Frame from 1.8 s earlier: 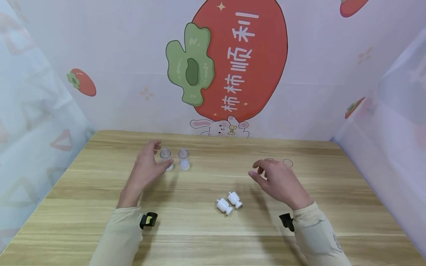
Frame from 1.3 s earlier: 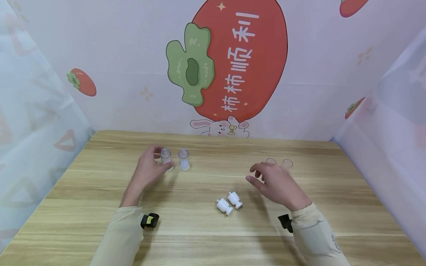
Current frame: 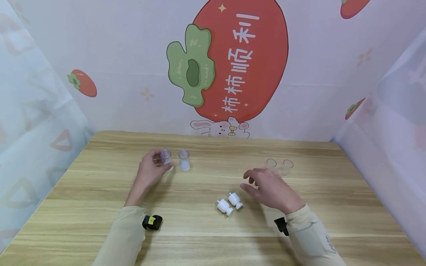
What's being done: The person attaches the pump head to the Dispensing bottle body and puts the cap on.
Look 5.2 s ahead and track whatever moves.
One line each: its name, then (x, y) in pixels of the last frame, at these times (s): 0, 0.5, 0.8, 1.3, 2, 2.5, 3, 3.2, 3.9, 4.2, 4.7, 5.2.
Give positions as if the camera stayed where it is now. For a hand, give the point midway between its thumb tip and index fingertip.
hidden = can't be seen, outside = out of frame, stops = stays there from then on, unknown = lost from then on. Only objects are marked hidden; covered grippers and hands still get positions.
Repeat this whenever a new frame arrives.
clear dispensing bottle body: (168, 160) (168, 159) (167, 159) (167, 153) (169, 147) (175, 148) (185, 151) (187, 152) (191, 155) (192, 157) (196, 161) (200, 166)
white pump head: (235, 200) (235, 200) (235, 200) (235, 200) (235, 201) (237, 198) (238, 197) (238, 197) (239, 196) (240, 193) (242, 187) (244, 180)
left hand: (163, 158) (163, 159) (163, 158) (163, 153) (167, 149) (174, 149) (183, 152) (186, 153) (191, 156) (192, 158) (196, 162) (200, 169)
right hand: (240, 185) (236, 189) (234, 191) (233, 197) (233, 200) (234, 201) (235, 201) (234, 200) (235, 199) (236, 196) (237, 189) (239, 183)

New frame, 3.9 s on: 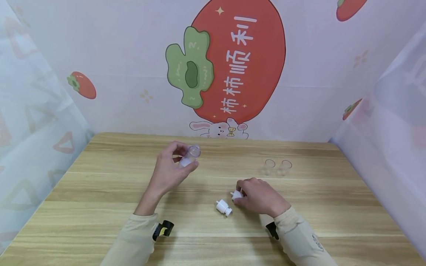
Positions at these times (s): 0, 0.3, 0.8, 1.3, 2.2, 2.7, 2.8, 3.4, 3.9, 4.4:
clear dispensing bottle body: (190, 156) (191, 158) (195, 162) (199, 166) (205, 172) (207, 173) stops
white pump head: (238, 196) (238, 194) (241, 187) (243, 180) (246, 171) (247, 168) stops
left hand: (190, 157) (191, 158) (195, 163) (199, 169) (204, 175) (207, 177) stops
right hand: (234, 199) (234, 196) (236, 189) (238, 183) (240, 174) (241, 171) (241, 170) (242, 167) (240, 168) (239, 170)

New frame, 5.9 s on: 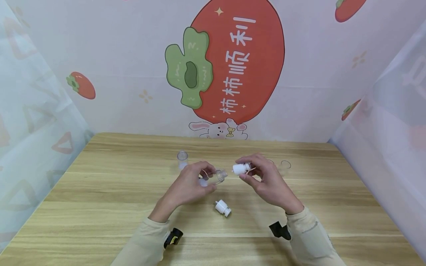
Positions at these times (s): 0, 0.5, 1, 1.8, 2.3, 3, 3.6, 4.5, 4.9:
white pump head: (242, 168) (240, 170) (238, 171) (236, 173) (236, 174) stops
right hand: (236, 172) (234, 172) (233, 174) (231, 176) (230, 177) stops

